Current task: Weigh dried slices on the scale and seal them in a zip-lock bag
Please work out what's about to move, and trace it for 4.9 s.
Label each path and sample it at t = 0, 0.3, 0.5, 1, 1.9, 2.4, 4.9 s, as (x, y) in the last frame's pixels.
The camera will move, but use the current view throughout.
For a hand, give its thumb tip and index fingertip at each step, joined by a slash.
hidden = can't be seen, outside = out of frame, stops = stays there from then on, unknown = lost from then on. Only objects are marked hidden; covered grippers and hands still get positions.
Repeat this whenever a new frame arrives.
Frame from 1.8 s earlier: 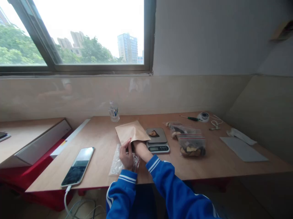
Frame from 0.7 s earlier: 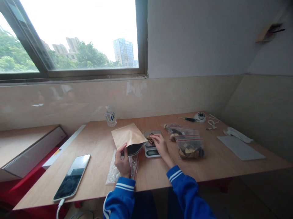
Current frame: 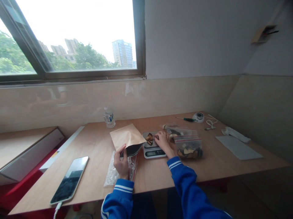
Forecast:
right hand: (155, 138)/(154, 137) (158, 132)/(156, 131) (157, 134)/(154, 132) (163, 141)/(160, 138) (161, 140)/(158, 135) (160, 138)/(156, 136) (130, 156)/(127, 155)

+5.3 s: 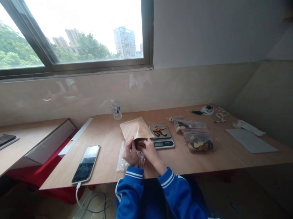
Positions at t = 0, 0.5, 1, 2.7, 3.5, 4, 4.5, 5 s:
right hand: (140, 146)/(138, 143) (161, 142)/(160, 138) (165, 128)/(165, 127) unknown

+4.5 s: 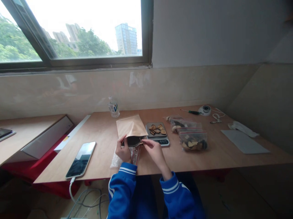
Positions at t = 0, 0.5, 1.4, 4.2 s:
right hand: (144, 143)/(141, 139) (161, 133)/(160, 131) (161, 131)/(158, 130) (123, 140)/(123, 136)

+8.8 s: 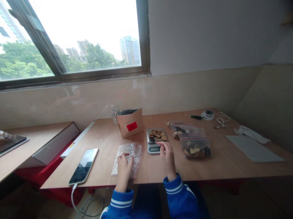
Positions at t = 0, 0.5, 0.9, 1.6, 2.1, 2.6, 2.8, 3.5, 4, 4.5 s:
clear zip-lock bag with red seal: (128, 159) (135, 151) (134, 151) (142, 148) (141, 149) (141, 151) (142, 151) (141, 150) (137, 153) (136, 154)
bunch of brown dried slices: (157, 136) (157, 136) (157, 136) (157, 136) (157, 136) (157, 136) (157, 136) (150, 136) (153, 136) (154, 134)
left hand: (131, 154)/(128, 153) (140, 156)/(139, 159) (145, 157)/(145, 159) (139, 149)/(141, 157) (141, 151)/(143, 157) (143, 152)/(144, 159) (142, 152)/(144, 159) (142, 152)/(145, 158) (139, 152)/(141, 159) (139, 153)/(142, 158)
right hand: (162, 147)/(157, 145) (142, 155)/(138, 156) (143, 153)/(141, 155) (160, 142)/(160, 138) (158, 139)/(159, 137) (161, 140)/(159, 137) (162, 139)/(160, 137) (149, 138)/(150, 135) (151, 137)/(149, 135) (152, 140)/(150, 136)

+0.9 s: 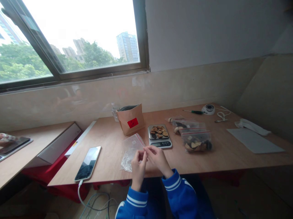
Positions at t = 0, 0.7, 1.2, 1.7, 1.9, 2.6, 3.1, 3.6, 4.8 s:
clear zip-lock bag with red seal: (136, 147) (144, 143) (143, 144) (144, 145) (144, 146) (143, 145) (139, 148) (138, 149) (137, 150)
bunch of brown dried slices: (158, 132) (158, 132) (158, 132) (158, 132) (158, 132) (151, 131) (155, 132) stops
left hand: (147, 153)/(147, 154) (141, 145)/(143, 152) (143, 146)/(145, 152) (145, 147)/(147, 154) (144, 148)/(147, 154) (144, 147)/(147, 153) (141, 148)/(144, 154) stops
right hand: (146, 148)/(143, 151) (162, 138)/(161, 134) (160, 135)/(160, 132) (163, 135)/(160, 133) (164, 134)/(161, 133) (151, 134)/(151, 131) (153, 133)/(150, 131) (154, 136)/(151, 132) (153, 133)/(152, 132)

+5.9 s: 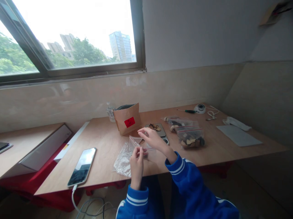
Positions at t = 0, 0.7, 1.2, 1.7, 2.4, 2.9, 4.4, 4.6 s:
clear zip-lock bag with red seal: (142, 148) (141, 146) (142, 146) (141, 148) (142, 148) (143, 148) (159, 153) (159, 153)
bunch of brown dried slices: (155, 127) (151, 128) (145, 130) (143, 151) (143, 152) (144, 152) (160, 157) (162, 157)
right hand: (140, 132)/(138, 133) (147, 129)/(147, 127) (143, 126)/(139, 126) (152, 131)/(149, 126) (161, 130)/(159, 130) (146, 134)/(142, 131) (170, 141)/(168, 141) (174, 139)/(172, 139)

